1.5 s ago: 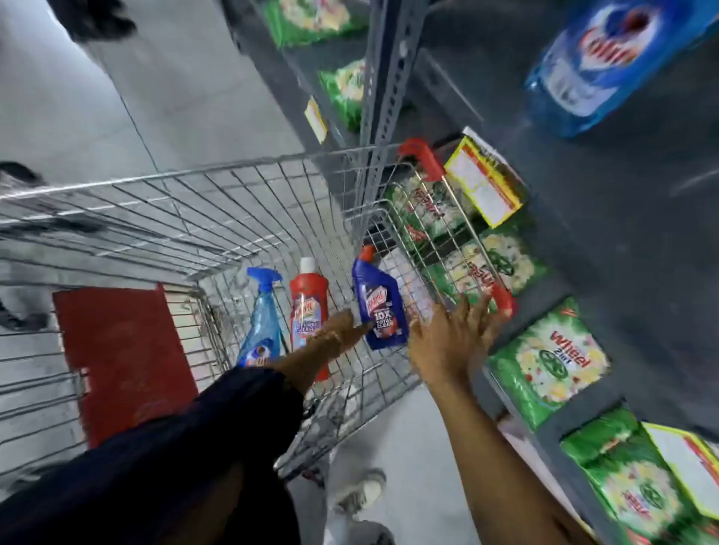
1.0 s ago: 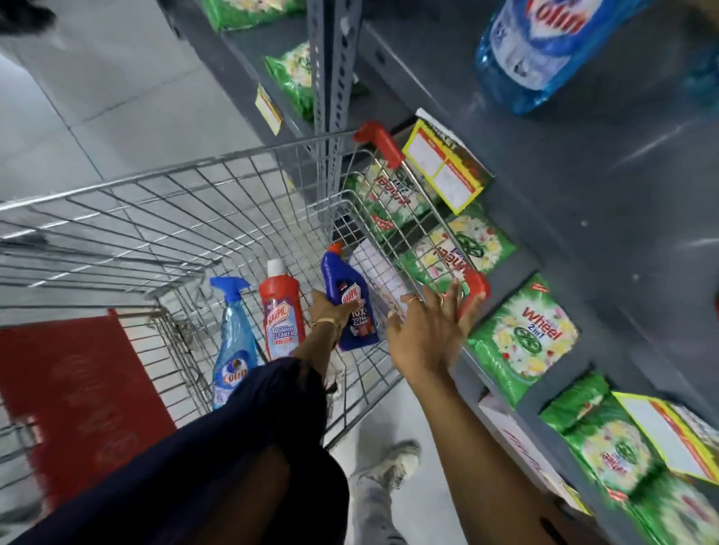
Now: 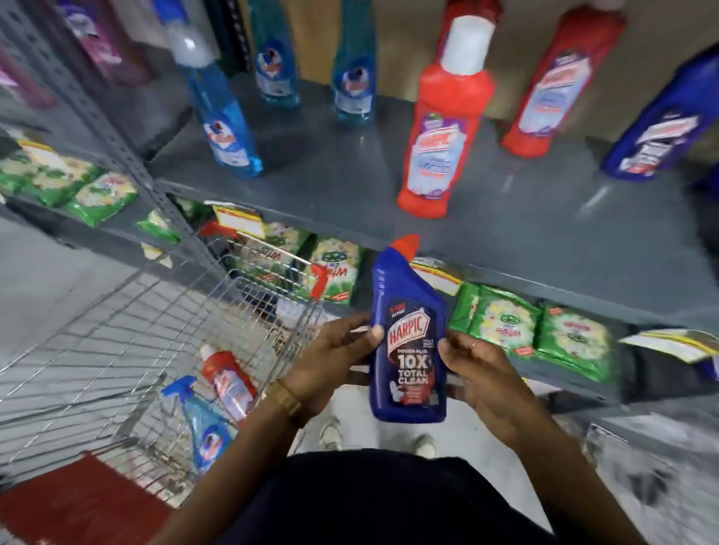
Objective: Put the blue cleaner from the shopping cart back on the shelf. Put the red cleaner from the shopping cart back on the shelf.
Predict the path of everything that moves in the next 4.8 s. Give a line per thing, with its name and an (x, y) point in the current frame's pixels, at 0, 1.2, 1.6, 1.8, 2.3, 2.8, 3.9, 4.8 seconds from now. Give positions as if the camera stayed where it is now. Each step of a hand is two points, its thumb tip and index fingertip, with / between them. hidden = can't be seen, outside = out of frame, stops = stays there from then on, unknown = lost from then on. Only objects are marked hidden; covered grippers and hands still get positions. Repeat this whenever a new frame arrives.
dark blue Harpic toilet cleaner bottle: (409, 339) (701, 216) (691, 223) stops
red Harpic bathroom cleaner bottle: (230, 384) (230, 384) (230, 384) (230, 384) (230, 386) (221, 384) (435, 320) (566, 163)
left hand: (384, 331)/(397, 326) (679, 231)/(669, 197) (459, 308)/(466, 281) (261, 337)/(271, 323) (235, 394)/(226, 408) (230, 386)/(216, 396) (402, 326)/(408, 336) (535, 176)/(534, 175)
right hand: (437, 342)/(426, 335) outside (528, 289)/(511, 285) (328, 310)/(319, 318) (238, 338)/(246, 344) (231, 331)/(235, 334) (466, 338)/(440, 327) (580, 191)/(581, 169)

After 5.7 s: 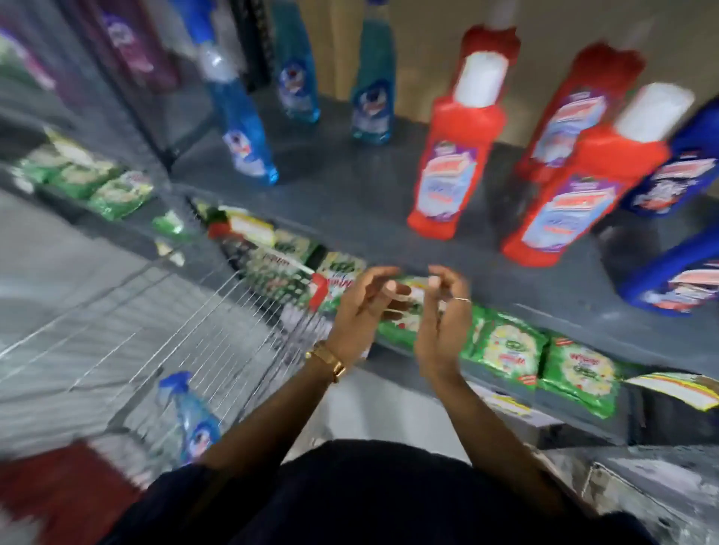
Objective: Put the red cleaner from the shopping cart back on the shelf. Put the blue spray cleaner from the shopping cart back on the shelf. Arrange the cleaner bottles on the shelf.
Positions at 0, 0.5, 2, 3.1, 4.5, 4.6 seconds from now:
red Harpic bathroom cleaner bottle: (584, 191) (584, 191) (584, 191) (584, 191) (567, 202) (568, 203)
blue Colin spray bottle: (194, 420) (195, 431) (312, 269) (346, 136) (339, 140) (339, 140)
left hand: (388, 287)/(396, 272) (184, 439)/(174, 449) (264, 306)/(279, 287) (316, 170)/(320, 146) (465, 276)/(443, 236) (464, 274)/(454, 251)
right hand: (434, 279)/(427, 268) (230, 379)/(244, 380) (320, 285)/(306, 285) (356, 170)/(358, 157) (499, 241)/(538, 245) (501, 242)/(541, 246)

